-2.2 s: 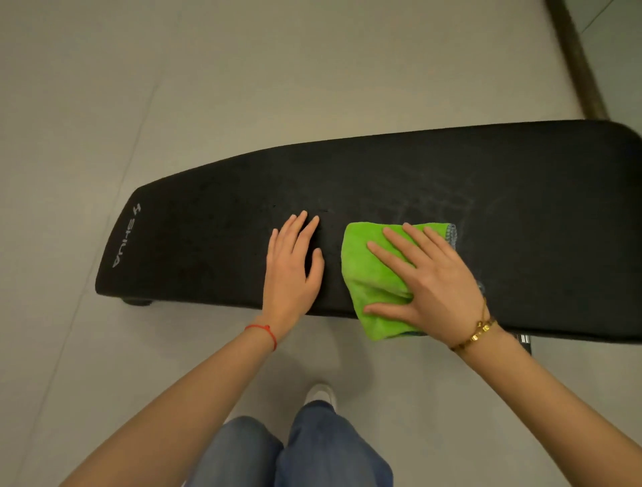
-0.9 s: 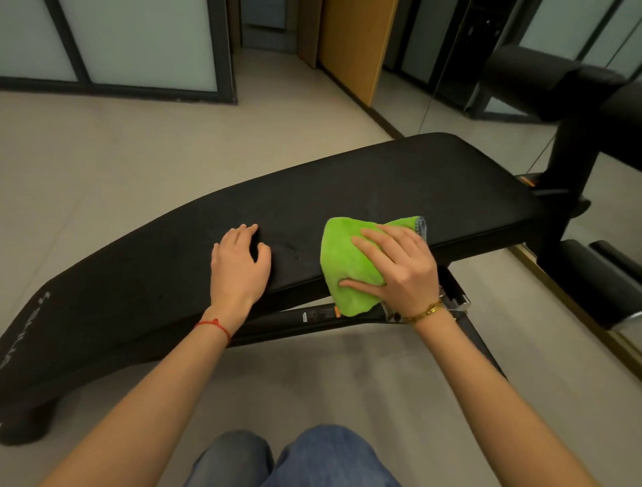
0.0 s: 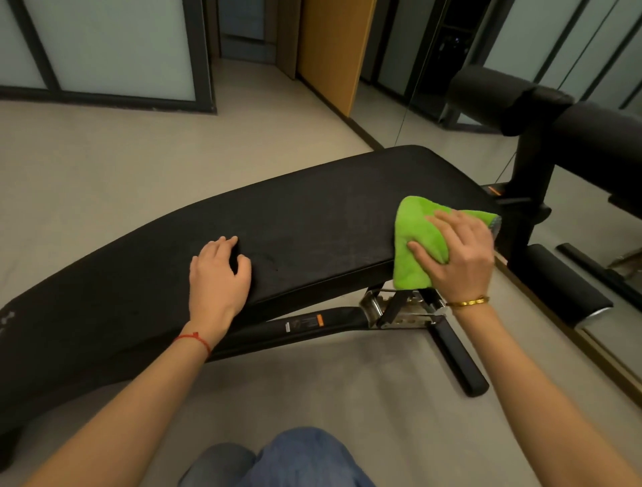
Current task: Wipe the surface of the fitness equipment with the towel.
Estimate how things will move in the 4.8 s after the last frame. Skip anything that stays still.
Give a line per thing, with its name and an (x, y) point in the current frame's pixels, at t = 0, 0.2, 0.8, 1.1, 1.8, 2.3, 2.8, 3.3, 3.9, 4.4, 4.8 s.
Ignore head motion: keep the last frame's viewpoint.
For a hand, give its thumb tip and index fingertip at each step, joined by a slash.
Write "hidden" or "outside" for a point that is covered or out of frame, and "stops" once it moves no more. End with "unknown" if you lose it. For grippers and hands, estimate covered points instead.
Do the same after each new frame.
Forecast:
green microfiber towel: (433, 239) (378, 256) (291, 243) (251, 235) (253, 215) (226, 199) (209, 204) (214, 199) (231, 191) (213, 216) (229, 202)
left hand: (240, 254)/(233, 237) (239, 253)/(232, 235) (180, 255)/(168, 240) (171, 259)/(161, 241) (169, 256)/(157, 240) (163, 220)/(157, 212) (163, 222)/(159, 217) (164, 220)/(159, 217) (162, 220)/(157, 215) (156, 247)/(148, 232) (154, 250)/(146, 235)
right hand: (412, 237)/(431, 218) (352, 261)/(372, 233) (266, 240)/(265, 216) (223, 243)/(228, 223) (239, 219)/(232, 210) (205, 193)/(217, 193) (189, 197)/(202, 200) (194, 192)/(209, 198) (212, 193)/(221, 187) (191, 229)/(194, 208) (205, 208)/(213, 192)

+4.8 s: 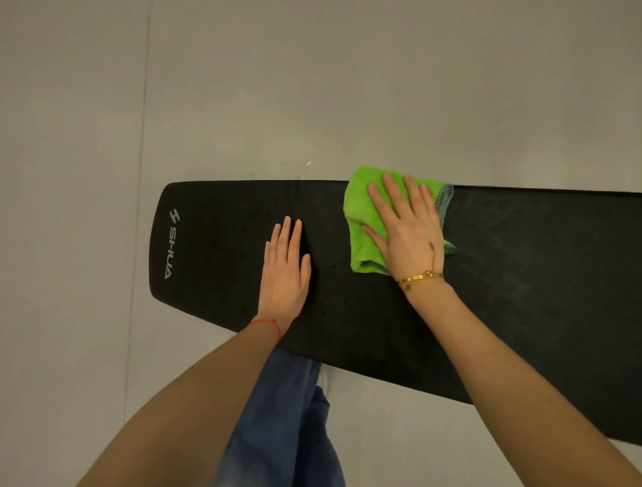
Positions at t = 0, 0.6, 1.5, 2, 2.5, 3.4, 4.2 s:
green microfiber towel: (395, 220) (386, 251) (350, 266) (265, 194) (266, 193) (201, 189) (259, 190)
left hand: (304, 253)/(294, 222) (305, 287)/(296, 254) (265, 272)/(259, 242) (224, 214)/(215, 194) (204, 201)/(190, 188) (192, 212)/(179, 196) (229, 228)/(219, 202)
right hand: (365, 223)/(377, 186) (355, 259)/(367, 221) (329, 271)/(334, 233) (237, 188)/(263, 172) (241, 182)/(262, 171) (180, 184)/(190, 178) (234, 185)/(247, 175)

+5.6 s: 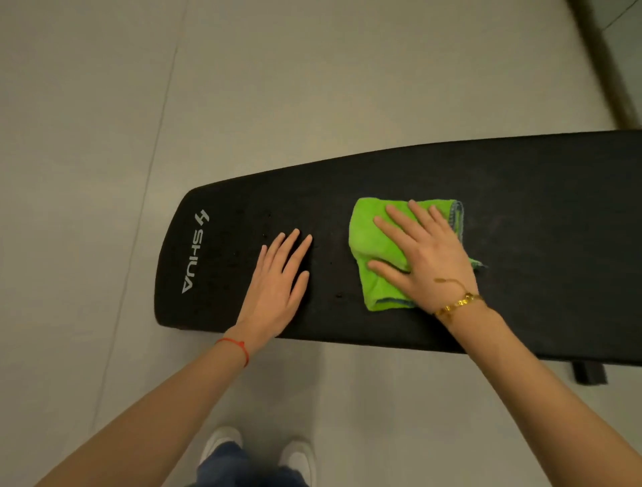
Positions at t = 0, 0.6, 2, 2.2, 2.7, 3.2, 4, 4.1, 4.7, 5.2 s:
green microfiber towel: (403, 251) (356, 284) (304, 241) (301, 276) (276, 273) (235, 275) (200, 228) (203, 257) (206, 255) (217, 300)
left hand: (306, 269)/(305, 235) (290, 266)/(292, 232) (241, 267)/(241, 244) (238, 268)/(239, 244) (212, 272)/(208, 253) (177, 282)/(177, 265) (171, 284)/(170, 267) (171, 285)/(170, 268) (169, 286)/(169, 269) (174, 291)/(176, 272)
right hand: (371, 263)/(380, 223) (330, 293)/(331, 245) (278, 251)/(283, 216) (281, 287)/(275, 248) (256, 282)/(243, 249) (217, 285)/(205, 257) (180, 241)/(177, 218) (184, 267)/(174, 242) (185, 271)/(179, 243) (192, 319)/(186, 282)

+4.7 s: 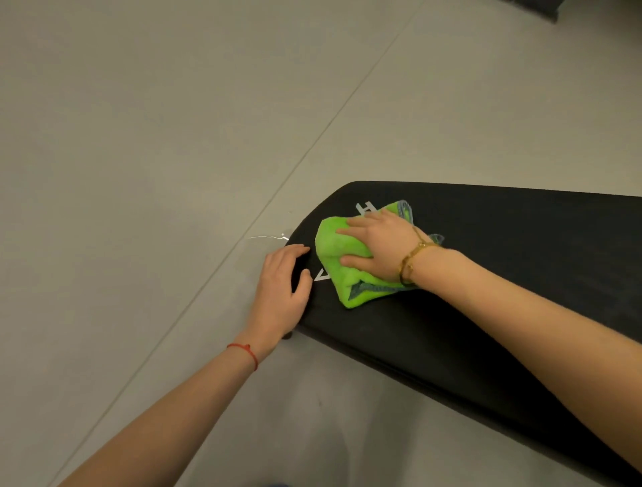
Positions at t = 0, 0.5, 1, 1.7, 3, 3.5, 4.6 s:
green microfiber towel: (364, 253) (369, 312) (486, 334) (482, 399) outside outside outside
left hand: (306, 270)/(308, 253) (306, 278)/(315, 259) (334, 282)/(333, 255) (353, 298)/(368, 274) outside outside outside
right hand: (338, 259)/(336, 227) (333, 320)/(338, 272) (445, 326)/(454, 272) (445, 406)/(464, 360) outside outside outside

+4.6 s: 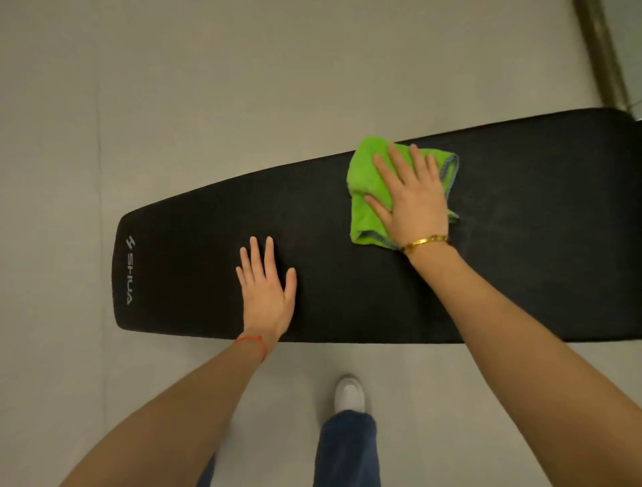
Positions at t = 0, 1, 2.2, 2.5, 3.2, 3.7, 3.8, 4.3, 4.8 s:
green microfiber towel: (397, 193) (548, 326) (391, 336) (348, 336) (327, 337) (324, 339) (306, 328) (299, 332) (290, 328)
left hand: (288, 267)/(266, 238) (391, 283)/(393, 250) (283, 305)/(284, 282) (264, 305)/(268, 283) (227, 306)/(229, 285) (210, 306)/(210, 285) stops
right hand: (368, 194)/(383, 160) (506, 354)/(516, 295) (366, 342)/(373, 321) (335, 344)/(330, 325) (308, 343)/(302, 324) (303, 343)/(299, 324) (289, 335)/(284, 317) (284, 339)/(277, 319) (276, 335)/(266, 317)

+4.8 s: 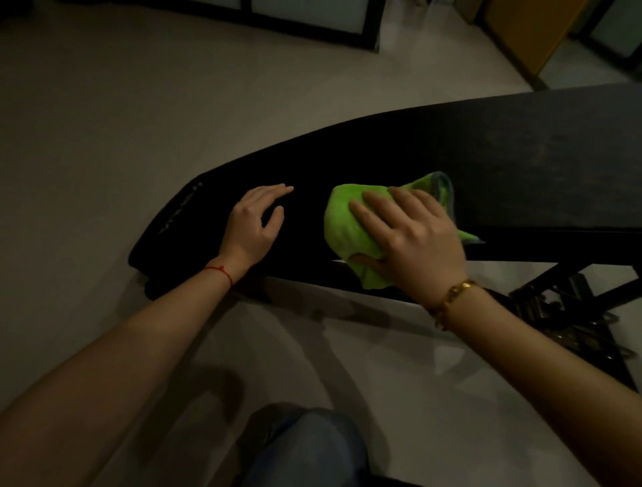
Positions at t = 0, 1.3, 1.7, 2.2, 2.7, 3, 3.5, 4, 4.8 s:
green microfiber towel: (386, 227) (288, 233) (279, 236) (271, 237) (293, 233) (355, 228) (444, 227) (436, 187) (592, 161)
left hand: (280, 206)/(287, 192) (235, 217)/(241, 200) (186, 233)/(190, 220) (186, 234)/(191, 220) (221, 226)/(225, 211) (271, 217)/(276, 196) (321, 204)/(324, 180) (336, 186)/(335, 167) (419, 160)/(396, 142)
right hand: (359, 243)/(364, 197) (280, 237)/(275, 211) (273, 242)/(260, 216) (266, 246)/(251, 219) (283, 245)/(275, 214) (328, 249)/(338, 204) (404, 232)/(429, 191) (398, 181)/(408, 157) (559, 161)/(544, 140)

